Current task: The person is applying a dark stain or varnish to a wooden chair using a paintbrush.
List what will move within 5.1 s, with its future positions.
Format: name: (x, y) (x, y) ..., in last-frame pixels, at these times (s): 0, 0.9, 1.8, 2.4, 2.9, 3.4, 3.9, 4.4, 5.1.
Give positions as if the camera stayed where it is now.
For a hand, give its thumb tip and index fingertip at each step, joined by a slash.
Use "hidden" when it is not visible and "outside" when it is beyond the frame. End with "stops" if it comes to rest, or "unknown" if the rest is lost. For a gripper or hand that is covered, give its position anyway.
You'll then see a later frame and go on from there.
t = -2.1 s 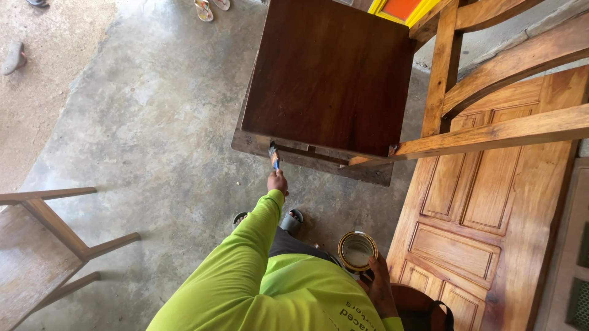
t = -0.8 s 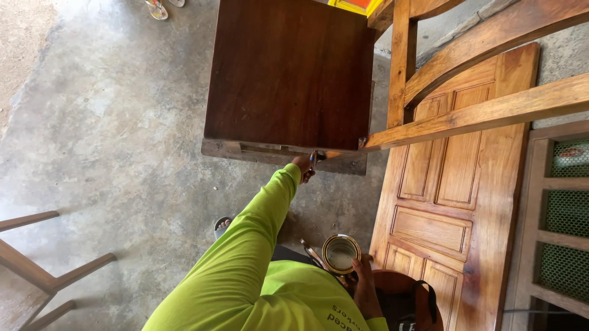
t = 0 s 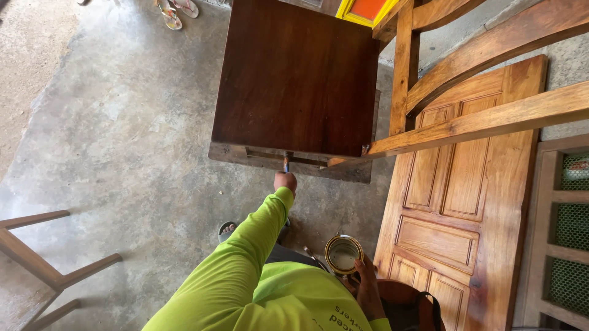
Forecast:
paintbrush with blue and yellow handle: (286, 165) (293, 163) (274, 166) (275, 167) (298, 169) (248, 167) (282, 170) (310, 170) (302, 170)
left hand: (288, 173)/(289, 173) (293, 175)/(296, 173) (280, 179)/(276, 179) (283, 181)/(279, 180) (290, 182)/(287, 178) (253, 180)/(248, 182) (294, 183)/(287, 181) (309, 189)/(306, 186) (292, 184)/(291, 182)

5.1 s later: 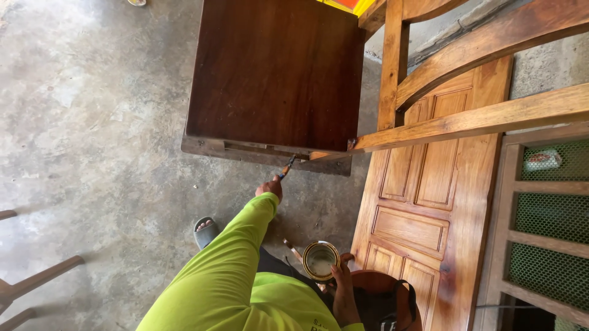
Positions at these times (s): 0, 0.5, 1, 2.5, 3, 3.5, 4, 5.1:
paintbrush with blue and yellow handle: (286, 169) (221, 168) (164, 231) (196, 100) (199, 85) (203, 81) (193, 86) (222, 98)
open yellow and green varnish can: (321, 261) (308, 254) (292, 239) (256, 219) (250, 209) (249, 200) (268, 228) (274, 226)
left hand: (276, 184)/(276, 182) (219, 191)/(217, 187) (170, 235)/(170, 224) (206, 104)/(192, 96) (203, 90)/(201, 87) (206, 87)/(206, 79) (198, 91)/(196, 89) (226, 105)/(225, 101)
right hand: (336, 267)/(334, 257) (323, 258)/(325, 249) (308, 241)/(306, 228) (270, 232)/(270, 224) (262, 222)/(266, 215) (261, 215)/(265, 208) (278, 244)/(277, 232) (288, 248)/(286, 230)

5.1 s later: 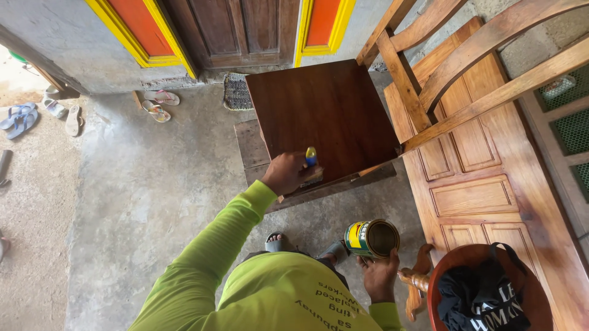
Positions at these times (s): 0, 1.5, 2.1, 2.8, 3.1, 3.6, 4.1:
paintbrush with blue and yellow handle: (311, 166) (333, 151) (332, 144) (336, 149) (342, 147) (353, 166) (366, 152)
open yellow and green varnish can: (372, 239) (363, 242) (362, 240) (363, 241) (365, 242) (370, 233) (402, 212)
left hand: (319, 169)/(312, 167) (338, 154)/(336, 147) (338, 150)/(329, 147) (346, 150)/(334, 149) (345, 148)/(341, 143) (360, 169)/(349, 166) (373, 155)/(366, 151)
right hand: (396, 250)/(381, 239) (387, 253)/(370, 242) (387, 250)/(370, 240) (387, 254)/(369, 242) (388, 254)/(370, 243) (395, 240)/(376, 232) (428, 216)/(407, 210)

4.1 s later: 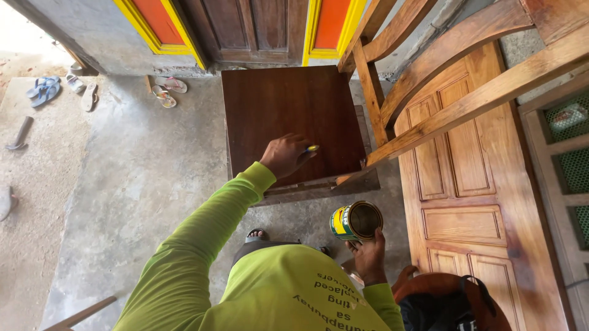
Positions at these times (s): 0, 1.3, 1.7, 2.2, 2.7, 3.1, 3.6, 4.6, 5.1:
paintbrush with blue and yellow handle: (309, 150) (328, 159) (317, 134) (333, 149) (336, 124) (348, 148) (346, 139) (344, 139) (338, 130)
open yellow and green varnish can: (356, 222) (346, 232) (329, 237) stops
left hand: (315, 154)/(311, 149) (329, 162)/(330, 155) (324, 137)/(320, 133) (335, 152)/(333, 147) (340, 130)/(337, 125) (351, 154)/(349, 149) (352, 142)/(343, 139) (352, 141)/(340, 138) (347, 132)/(336, 127)
right hand: (379, 230)/(363, 221) (366, 246)/(351, 234) (348, 252)/(338, 240) (345, 250)/(334, 239) stops

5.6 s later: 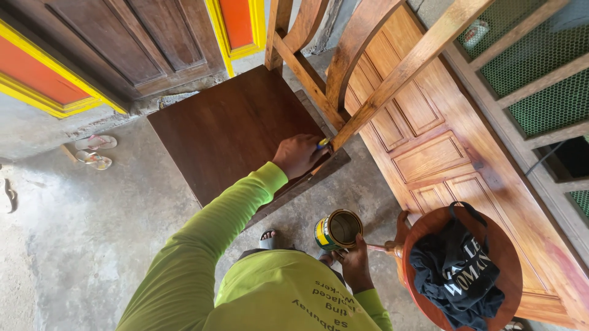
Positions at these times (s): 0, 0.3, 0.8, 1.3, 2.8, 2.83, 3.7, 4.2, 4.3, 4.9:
paintbrush with blue and yellow handle: (321, 146) (306, 144) (314, 157) (296, 141) (297, 167) (296, 168) (283, 163) (263, 155) (260, 146) (276, 169)
left hand: (326, 150)/(321, 146) (314, 142)/(304, 143) (312, 158)/(310, 153) (301, 145)/(295, 143) (302, 171)/(298, 166) (303, 173)/(297, 168) (290, 168)/(283, 164) (271, 154)/(262, 155) (269, 151)/(261, 150) (283, 169)/(274, 172)
right hand: (361, 236)/(345, 230) (361, 235)/(345, 228) (360, 237)/(344, 231) (357, 237)/(343, 230) (352, 234)/(337, 229) (352, 234)/(337, 228) (353, 233)/(338, 228) (352, 232)/(339, 227) (352, 232)/(338, 228) (349, 229)/(336, 225)

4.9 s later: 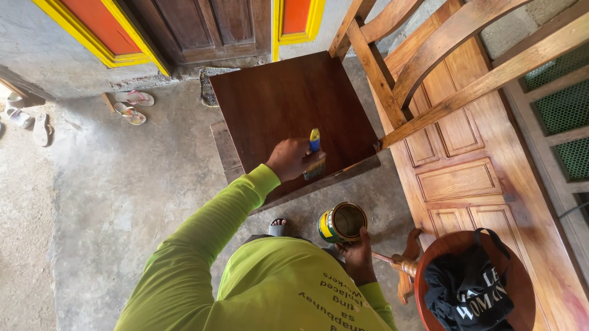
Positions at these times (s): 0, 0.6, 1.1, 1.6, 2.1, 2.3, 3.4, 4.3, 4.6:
paintbrush with blue and yellow handle: (315, 154) (300, 140) (308, 170) (286, 153) (296, 172) (289, 166) (256, 167) (253, 131) (262, 141)
open yellow and green varnish can: (343, 223) (342, 225) (341, 222) (340, 223) (347, 223) (348, 227) (319, 230) (304, 240) (303, 240)
left hand: (323, 156)/(312, 157) (307, 141)/(300, 138) (316, 176)/(308, 172) (294, 157)/(287, 154) (303, 174)/(292, 172) (297, 165)/(286, 168) (263, 169)/(259, 168) (259, 134)/(255, 131) (263, 140)/(262, 136)
right hand: (365, 229)/(350, 223) (364, 229)/(349, 224) (362, 226)/(348, 221) (362, 227)/(349, 221) (369, 227)/(354, 221) (370, 230)/(355, 224) (340, 242)/(328, 230) (321, 253)/(311, 241) (320, 255)/(310, 242)

